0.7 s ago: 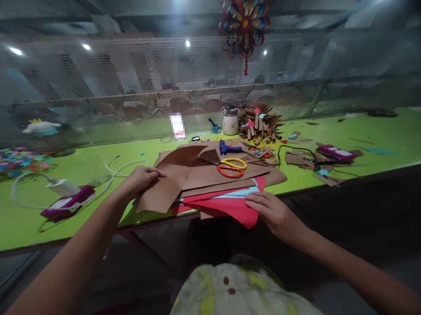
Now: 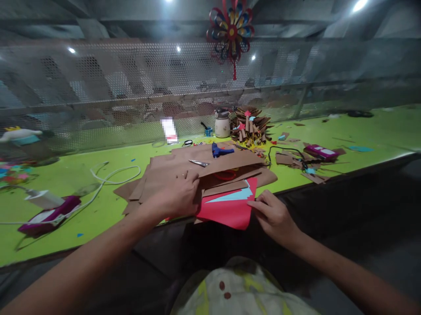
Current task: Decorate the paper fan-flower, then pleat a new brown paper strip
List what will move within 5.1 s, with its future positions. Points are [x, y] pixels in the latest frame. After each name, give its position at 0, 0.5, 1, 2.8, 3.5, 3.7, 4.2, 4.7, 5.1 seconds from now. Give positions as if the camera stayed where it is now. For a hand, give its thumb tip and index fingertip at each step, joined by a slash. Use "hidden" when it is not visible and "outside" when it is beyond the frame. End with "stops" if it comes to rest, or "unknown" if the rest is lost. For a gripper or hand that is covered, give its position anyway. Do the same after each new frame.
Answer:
long brown paper strip: [217, 165] [222, 166] [225, 166] [228, 156] [233, 168] [232, 166] [226, 168] [216, 159] [218, 159]
stack of brown, red and blue paper sheets: [207, 182] [202, 182] [205, 176] [202, 169] [193, 178] [192, 177] [196, 175] [198, 168] [198, 166]
left hand: [198, 204]/[199, 183] [215, 193]/[217, 180] [211, 179]/[209, 181] [200, 174]/[201, 176] [214, 189]/[207, 187] [212, 190]/[206, 186] [190, 187]/[194, 188] [189, 171]/[190, 172] [187, 173]/[190, 174]
right hand: [256, 209]/[247, 207] [255, 210]/[252, 214] [254, 207]/[248, 209] [247, 206]/[239, 197] [242, 198]/[238, 199] [242, 187]/[239, 189] [240, 181]/[232, 176] [225, 207]/[221, 189] [220, 194]/[219, 182]

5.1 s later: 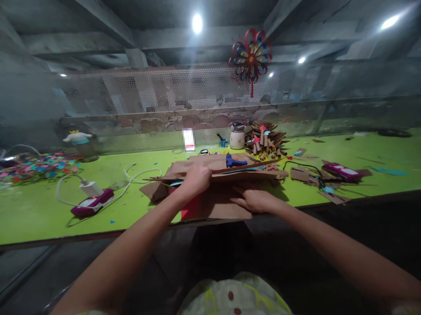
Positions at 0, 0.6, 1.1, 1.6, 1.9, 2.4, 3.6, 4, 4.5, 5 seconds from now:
long brown paper strip: [234, 167] [234, 172] [235, 181] [257, 140] [201, 128] [214, 165] [218, 192] [218, 192] [220, 197] [221, 198]
stack of brown, red and blue paper sheets: [214, 172] [216, 175] [218, 185] [196, 196] stops
left hand: [204, 178]/[207, 179] [206, 182]/[208, 183] [209, 199]/[210, 198] [192, 179]/[194, 173] [186, 152]/[189, 147] [205, 171]/[206, 166] [208, 158]/[209, 155] [208, 160]/[211, 159] [208, 164]/[211, 161] [208, 166]/[211, 162]
right hand: [233, 200]/[232, 189] [237, 218]/[228, 210] [245, 214]/[238, 209] [241, 198]/[236, 198] [222, 147]/[218, 151] unknown

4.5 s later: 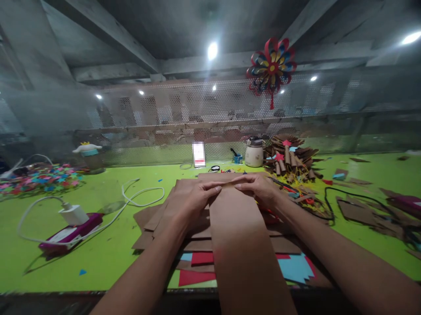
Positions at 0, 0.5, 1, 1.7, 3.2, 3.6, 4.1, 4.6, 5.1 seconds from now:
long brown paper strip: [241, 243] [243, 246] [243, 248] [253, 246] [260, 251] [260, 251] [261, 254] [266, 253] [271, 248]
left hand: [224, 190]/[228, 184] [223, 192]/[227, 185] [217, 183]/[225, 185] [230, 199]/[227, 210] [231, 200]/[221, 209] [228, 200]/[220, 209] [227, 199]/[221, 207] [229, 200]/[224, 210] [229, 195]/[229, 203]
right hand: [236, 188]/[231, 183] [239, 189]/[234, 185] [238, 189]/[235, 188] [235, 196]/[233, 196] [232, 195]/[233, 194] [231, 192]/[234, 196] [238, 184]/[241, 188] [231, 189]/[235, 193] [240, 182]/[242, 185]

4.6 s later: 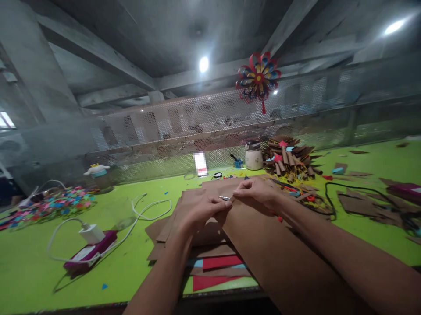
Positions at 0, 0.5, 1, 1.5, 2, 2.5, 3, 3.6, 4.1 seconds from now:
long brown paper strip: [271, 252] [274, 246] [272, 241] [244, 245] [247, 256] [249, 252] [245, 247] [241, 240] [241, 240]
left hand: [232, 205]/[229, 215] [231, 200]/[233, 208] [230, 199]/[230, 210] [220, 194]/[218, 200] [232, 204]/[230, 212] [233, 207]/[230, 215] [235, 209]/[233, 215] [224, 201]/[219, 211] [223, 202]/[219, 214]
right hand: [233, 195]/[237, 198] [240, 187]/[243, 190] [243, 183]/[247, 185] [239, 189]/[242, 193] [234, 203]/[241, 211] [233, 208]/[234, 215] [229, 209]/[238, 217] [236, 202]/[241, 207] [239, 197]/[243, 200]

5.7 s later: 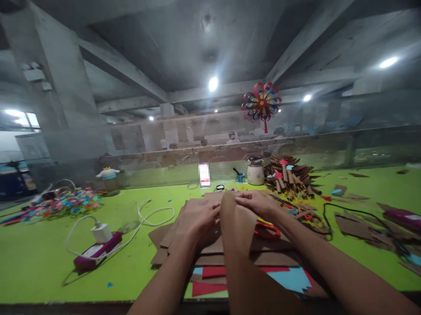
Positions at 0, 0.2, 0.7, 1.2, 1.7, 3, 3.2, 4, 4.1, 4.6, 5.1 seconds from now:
long brown paper strip: [242, 255] [241, 253] [243, 268] [245, 278] [244, 269] [245, 250] [247, 251] [250, 247] stops
right hand: [236, 201]/[236, 205] [232, 214]/[240, 219] [237, 220]/[236, 223] [240, 218]/[232, 220] [237, 209]/[234, 211] [246, 210]/[234, 195] [238, 213]/[233, 204] [239, 203]/[240, 204] stops

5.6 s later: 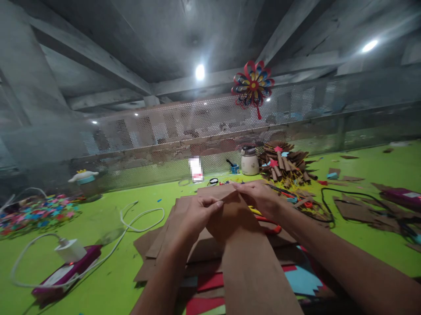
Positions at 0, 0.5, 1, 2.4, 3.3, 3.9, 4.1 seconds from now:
long brown paper strip: [250, 254] [247, 259] [239, 259] [256, 258] [260, 261] [261, 265] [261, 265]
left hand: [225, 204]/[226, 210] [229, 204]/[229, 215] [223, 207]/[223, 217] [226, 205]/[229, 207] [226, 207]/[229, 216] [228, 208]/[234, 212] [228, 210]/[232, 216]
right hand: [233, 187]/[236, 199] [228, 199]/[229, 205] [233, 187]/[238, 199] [228, 203]/[228, 202] [228, 203]/[238, 206] [229, 207]/[230, 203] [229, 206]/[233, 211]

